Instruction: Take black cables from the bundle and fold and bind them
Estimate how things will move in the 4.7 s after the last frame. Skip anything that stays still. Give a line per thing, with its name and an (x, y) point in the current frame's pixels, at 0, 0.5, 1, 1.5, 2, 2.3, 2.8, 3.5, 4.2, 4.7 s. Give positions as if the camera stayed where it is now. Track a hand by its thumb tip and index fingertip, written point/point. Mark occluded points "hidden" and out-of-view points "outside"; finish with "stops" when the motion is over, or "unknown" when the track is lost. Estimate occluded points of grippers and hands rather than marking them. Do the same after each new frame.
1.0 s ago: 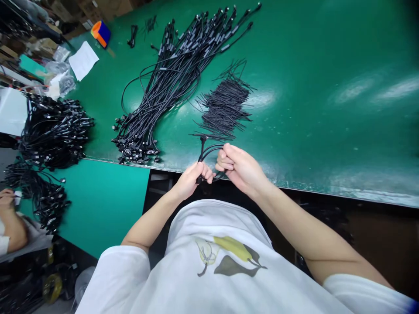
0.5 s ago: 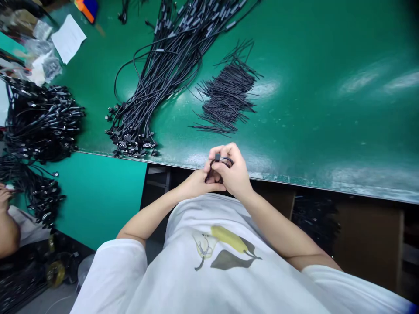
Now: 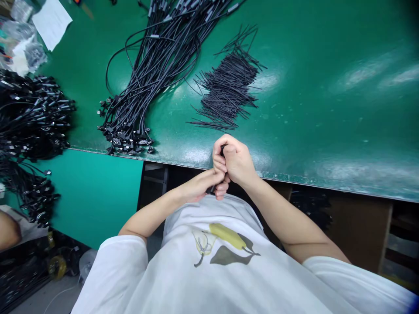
black cable: (218, 170) (221, 156) (219, 160) (219, 167) (224, 168) (225, 163) (211, 135) (227, 154) (225, 163) (220, 165)
left hand: (227, 171)/(225, 182) (220, 159)/(225, 170) (223, 164)/(228, 168) (218, 159)/(224, 174) (225, 171)/(218, 180) (226, 166)/(224, 172) (213, 139)/(216, 149) (222, 163)/(227, 154) (227, 172)/(232, 161) (221, 166)/(228, 175)
right hand: (226, 142)/(217, 153) (221, 140)/(224, 129) (230, 147)/(212, 131) (224, 170)/(220, 156) (230, 164)/(234, 168) (227, 165)/(234, 164) (266, 84)/(265, 89) (220, 172)/(216, 167) (224, 174)/(229, 178) (226, 155)/(231, 166)

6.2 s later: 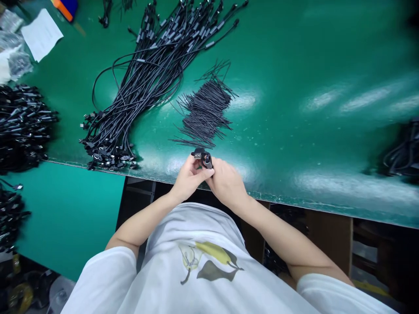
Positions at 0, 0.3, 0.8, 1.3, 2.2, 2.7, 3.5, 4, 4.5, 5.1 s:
black cable: (204, 161) (224, 155) hidden hidden hidden hidden hidden hidden hidden hidden
black cable: hidden hidden hidden hidden (107, 31) outside (200, 192) (166, 156) (189, 185) (196, 188)
left hand: (215, 169)/(207, 159) (211, 167)/(209, 155) (117, 141)/(115, 129) (126, 93)/(126, 93) (123, 99)/(128, 107) outside/(18, 72) (162, 196)/(179, 198) (128, 161)/(142, 156) (194, 202)/(196, 200) (182, 179)/(192, 183)
right hand: (204, 172)/(206, 167) (227, 164)/(230, 168) (390, 152)/(385, 152) (256, 127)/(257, 132) outside outside (202, 166)/(211, 157) (242, 167)/(234, 162) (195, 202)/(202, 200) (208, 175)/(214, 183)

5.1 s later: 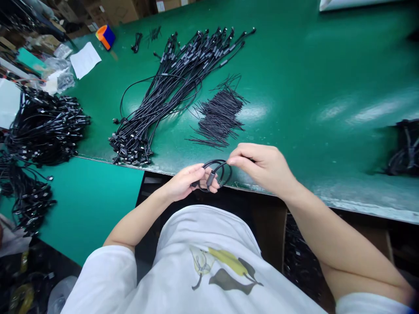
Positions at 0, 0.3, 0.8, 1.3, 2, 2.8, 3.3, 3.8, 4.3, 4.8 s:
black cable: (215, 173) (185, 148) (192, 172) (209, 162) (216, 176) (222, 181) (207, 164) (212, 162) (218, 163) (217, 174)
left hand: (203, 165)/(210, 171) (151, 144)/(153, 140) (181, 159)/(191, 157) (204, 169)/(205, 179) (218, 195)/(215, 182) (223, 176)/(225, 194) (209, 168)/(209, 177) (213, 162)/(217, 159) (214, 172)/(220, 173) (218, 177)/(223, 182)
right hand: (227, 158)/(232, 168) (257, 156)/(260, 162) (225, 193)/(233, 198) (217, 155)/(217, 169) unknown

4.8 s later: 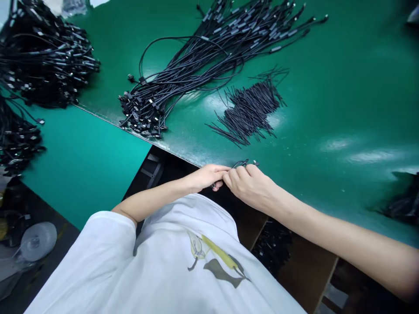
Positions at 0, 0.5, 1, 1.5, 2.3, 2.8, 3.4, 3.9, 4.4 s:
black cable: hidden hidden hidden hidden hidden hidden outside (238, 48) (210, 149)
left hand: (235, 172)/(236, 178) (228, 169)/(235, 177) (227, 173)/(236, 179) (231, 153)/(231, 170) (245, 168)/(242, 179) (136, 70)/(137, 66) (173, 9)/(176, 18) (153, 117)/(153, 121) (210, 147)/(219, 144)
right hand: (233, 176)/(235, 181) (234, 165)/(235, 175) (230, 168)/(231, 177) (241, 165)/(240, 175) (241, 171)/(235, 165) unknown

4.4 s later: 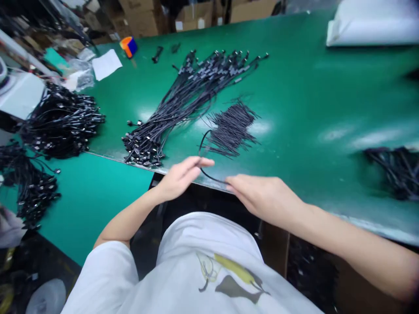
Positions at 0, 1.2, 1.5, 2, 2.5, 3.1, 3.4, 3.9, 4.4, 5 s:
black cable: (202, 167) (214, 169) (224, 172) (225, 181) (229, 197) (231, 195) (236, 182) (234, 186) (219, 167) (225, 169)
black twist tie: hidden hidden hidden hidden hidden hidden hidden hidden (244, 144) (218, 170)
left hand: (200, 166)/(208, 162) (220, 176)/(224, 179) (222, 174)/(220, 186) (224, 188)/(226, 186) (231, 199)/(229, 206) (232, 191)/(241, 203) (237, 186)/(236, 198) (233, 184)/(239, 203) (221, 168)/(220, 180) (225, 168)/(229, 167)
right hand: (228, 188)/(229, 188) (227, 202)/(233, 204) (235, 169)/(230, 171) (235, 172)/(223, 171) (226, 166)/(224, 171) (233, 159)/(232, 168) (238, 157)/(237, 164) (241, 155)/(234, 169) (246, 143)/(249, 145) (233, 173)/(230, 175)

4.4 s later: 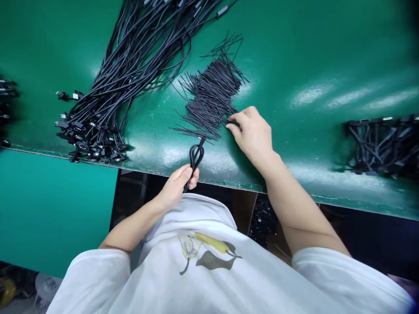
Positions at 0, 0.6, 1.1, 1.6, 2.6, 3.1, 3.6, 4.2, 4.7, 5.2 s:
black cable: (194, 163) (202, 164) (209, 164) (223, 169) (202, 149) (200, 149) (191, 183) (210, 162) (208, 175) (207, 175)
black twist tie: (224, 123) (193, 163) hidden hidden hidden hidden hidden hidden hidden hidden
left hand: (195, 166)/(196, 177) (200, 166)/(206, 159) (202, 170)/(201, 179) (215, 182)/(211, 182) (195, 155)/(201, 143) (190, 158)/(198, 144) unknown
right hand: (227, 121)/(230, 123) (210, 168)/(208, 168) (204, 187)/(200, 180) (198, 198)/(208, 193) (198, 166)/(191, 160) (197, 162)/(198, 167) (209, 182)/(211, 185) (221, 170)/(222, 177) (213, 175)/(210, 182) (211, 175)/(203, 167)

